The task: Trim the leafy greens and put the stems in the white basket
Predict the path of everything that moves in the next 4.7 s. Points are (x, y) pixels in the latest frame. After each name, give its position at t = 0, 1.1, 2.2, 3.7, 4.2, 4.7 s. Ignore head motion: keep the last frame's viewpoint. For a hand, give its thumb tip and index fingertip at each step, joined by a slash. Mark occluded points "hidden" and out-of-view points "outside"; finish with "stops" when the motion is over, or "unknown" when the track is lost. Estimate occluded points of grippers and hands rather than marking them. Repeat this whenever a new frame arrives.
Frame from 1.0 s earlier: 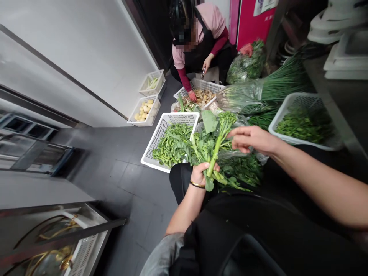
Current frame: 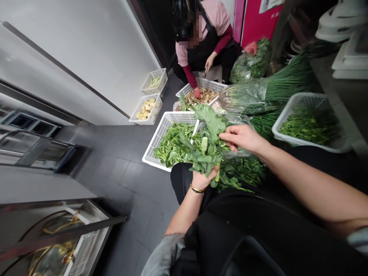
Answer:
bunch of leafy green stalks: (206, 150) (208, 155) (212, 154) (197, 145) (202, 149) (174, 151)
right hand: (218, 137)/(229, 142) (223, 146)/(224, 149) (219, 144)/(221, 142) (212, 159)/(213, 155) (224, 162)/(225, 163) (251, 161)/(253, 165)

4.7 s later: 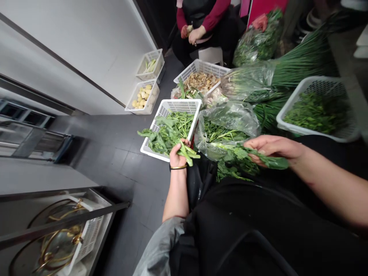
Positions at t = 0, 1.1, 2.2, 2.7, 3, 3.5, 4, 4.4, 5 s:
bunch of leafy green stalks: (171, 141) (202, 142) (204, 145) (197, 142) (160, 112) (203, 133) (206, 138) (208, 139) (200, 138)
left hand: (185, 142)/(187, 141) (207, 153)/(210, 153) (200, 150)/(206, 156) (198, 147)/(203, 148) (171, 120)/(173, 121) (210, 137)/(211, 136) (217, 150)/(212, 145) (219, 152)/(213, 148) (209, 146)/(210, 145)
right hand: (255, 152)/(257, 156) (211, 139)/(219, 145) (215, 141)/(221, 147) (222, 158)/(226, 161) (238, 157)/(243, 158) (210, 146)/(213, 143) (213, 138)/(215, 141) (220, 138)/(220, 144) (237, 154)/(244, 163)

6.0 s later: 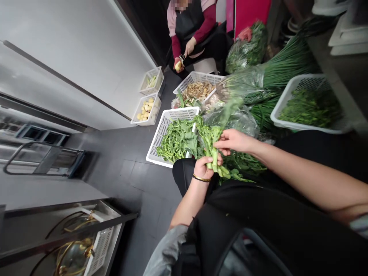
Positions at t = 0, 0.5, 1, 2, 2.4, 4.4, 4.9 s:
bunch of leafy green stalks: (209, 144) (195, 144) (205, 148) (176, 125) (210, 148) (205, 144) (213, 149)
left hand: (212, 155)/(217, 158) (207, 149)/(204, 147) (208, 149)/(212, 153) (188, 133)/(188, 134) (215, 153)/(214, 150) (216, 152)/(210, 154) (215, 157)/(216, 157)
right hand: (214, 144)/(220, 149) (250, 169)/(257, 164) (217, 155)/(225, 157) (238, 160)/(235, 151) (212, 141)/(219, 145) (216, 147)/(224, 153) (219, 137)/(217, 141)

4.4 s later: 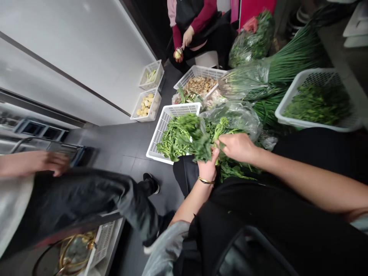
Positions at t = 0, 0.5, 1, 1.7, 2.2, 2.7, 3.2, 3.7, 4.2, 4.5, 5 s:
bunch of leafy green stalks: (207, 141) (215, 147) (211, 149) (206, 152) (211, 151) (166, 130) (210, 140) (211, 139) (216, 139) (203, 142) (213, 147)
left hand: (218, 149)/(212, 151) (217, 155)/(218, 154) (218, 156)/(219, 153) (214, 147)/(212, 147) (219, 151)/(216, 151) (174, 132)/(175, 134) (212, 142)/(212, 143) (221, 148)/(216, 145) unknown
right hand: (218, 144)/(226, 150) (222, 134)/(219, 138) (236, 147)/(242, 154) (223, 166)/(228, 166) (219, 164)/(223, 165) (248, 122)/(248, 116) (218, 147)/(223, 150) (219, 141)/(222, 147) (224, 141)/(225, 142) (231, 169)/(236, 167) (222, 151)/(230, 155)

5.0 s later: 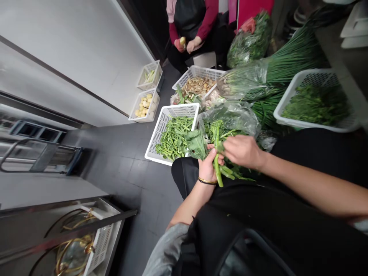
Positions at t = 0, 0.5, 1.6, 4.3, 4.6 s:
bunch of leafy green stalks: (212, 149) (214, 151) (154, 128) (175, 131) (175, 127)
left hand: (214, 147)/(212, 145) (221, 156)/(214, 153) (166, 133)/(163, 133) (182, 128)/(182, 128) (178, 127)/(179, 126)
right hand: (220, 153)/(228, 157) (215, 148)/(228, 150) (289, 102)/(308, 98) (240, 149)/(243, 150) (226, 147)/(234, 145)

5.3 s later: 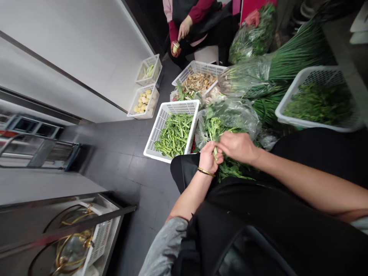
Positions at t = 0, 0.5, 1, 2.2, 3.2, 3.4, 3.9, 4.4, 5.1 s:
bunch of leafy green stalks: (214, 138) (214, 139) (215, 138) (208, 146) hidden hidden hidden hidden hidden
clear plastic bag of leafy stalks: (231, 123) (231, 123) (231, 123) (231, 123) (231, 123) (231, 123) (215, 113) (215, 116) (214, 116)
left hand: (216, 140)/(218, 145) (216, 143)/(219, 149) (216, 143)/(220, 148) (207, 141)/(214, 144) (190, 133)/(187, 127) (217, 146)/(218, 135) (231, 160)/(223, 161) (232, 163)/(225, 164) (230, 165)/(229, 166)
right hand: (215, 148)/(222, 153) (217, 132)/(222, 143) (216, 132)/(222, 142) (229, 159)/(234, 163) (236, 146)/(237, 148) (227, 133)/(225, 130) (233, 148)/(230, 132) (232, 141)/(234, 125) (240, 139)/(239, 131)

